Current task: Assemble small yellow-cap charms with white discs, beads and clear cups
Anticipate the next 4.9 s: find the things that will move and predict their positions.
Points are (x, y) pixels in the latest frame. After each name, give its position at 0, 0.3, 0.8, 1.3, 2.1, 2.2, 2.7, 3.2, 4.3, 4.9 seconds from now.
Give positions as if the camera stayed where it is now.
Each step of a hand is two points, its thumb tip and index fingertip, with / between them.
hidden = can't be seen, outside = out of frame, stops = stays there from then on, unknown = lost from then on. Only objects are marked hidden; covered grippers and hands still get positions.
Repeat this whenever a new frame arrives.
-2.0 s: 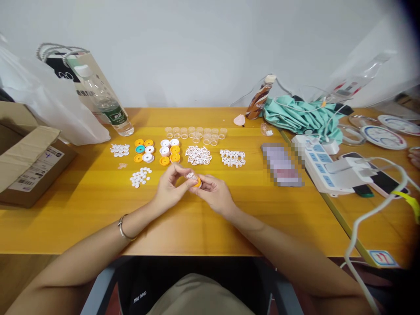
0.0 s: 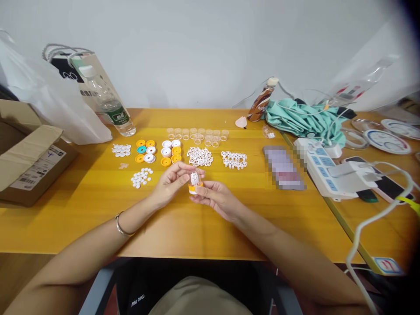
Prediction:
left hand: (190, 175)/(194, 170) (193, 180)/(191, 174) (191, 182)/(192, 175) (191, 181)/(192, 175) (194, 180)/(189, 176) (190, 177)/(191, 172) (190, 181)/(190, 174) (190, 184)/(190, 177) (190, 182)/(192, 175) (189, 186)/(193, 174)
right hand: (195, 189)/(191, 189) (194, 192)/(192, 188) (193, 195)/(190, 190) (193, 194)/(191, 190) (191, 192)/(189, 188) (193, 190)/(190, 190) (194, 192)/(190, 188) (193, 194)/(190, 190) (193, 194)/(190, 193) (192, 197)/(190, 196)

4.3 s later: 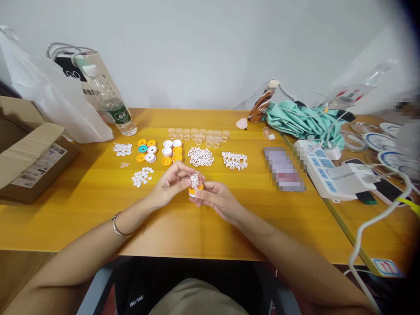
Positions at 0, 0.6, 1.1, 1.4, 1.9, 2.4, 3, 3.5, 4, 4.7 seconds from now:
left hand: (191, 182)/(194, 174) (190, 185)/(195, 173) (187, 175)/(196, 171) (186, 178)/(196, 166) (189, 177)/(195, 162) (190, 178)/(191, 161) (184, 171)/(201, 174) (192, 181)/(201, 179) unknown

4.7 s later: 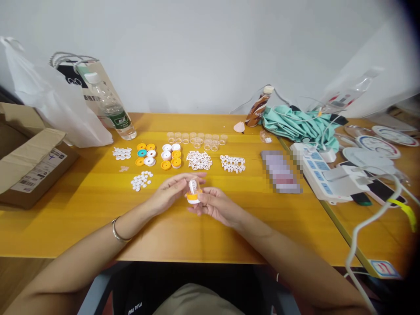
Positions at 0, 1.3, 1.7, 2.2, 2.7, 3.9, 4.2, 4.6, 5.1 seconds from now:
yellow and white round cap base: (193, 199) (199, 185) (197, 188) (198, 182) (231, 149) (254, 139) stops
clear cup with white dice beads: (194, 187) (194, 178) (194, 178) (198, 179) (235, 145) (258, 135) stops
small white plastic button: hidden hidden hidden hidden hidden hidden hidden (115, 153) (173, 172)
left hand: (190, 184)/(200, 181) (198, 187)/(199, 181) (195, 188)/(201, 182) (196, 191)/(201, 171) (202, 222)/(208, 188) (199, 216)/(206, 192) (152, 156)/(157, 153) (117, 158)/(115, 155) (167, 171)/(168, 171)
right hand: (195, 196)/(190, 198) (197, 189)/(194, 185) (200, 186)/(193, 188) (194, 188)/(195, 171) (229, 147)/(230, 144) (207, 186)/(200, 177) (206, 198)/(198, 189) stops

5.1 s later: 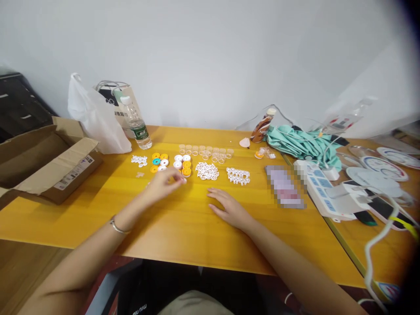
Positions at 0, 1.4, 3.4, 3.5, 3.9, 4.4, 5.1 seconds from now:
small white plastic button: (184, 180) (206, 199) hidden hidden hidden hidden hidden
white round cap: hidden (161, 168) (206, 197) stops
left hand: (179, 179)/(180, 179) (165, 171)/(160, 168) unknown

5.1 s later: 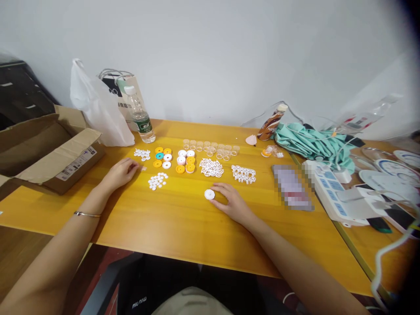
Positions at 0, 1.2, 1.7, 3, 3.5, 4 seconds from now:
tiny clear plastic piece: (138, 165) (209, 192) stops
left hand: (138, 167)/(138, 168) (208, 194)/(211, 194) (201, 197)/(208, 195) (204, 200)/(212, 194) stops

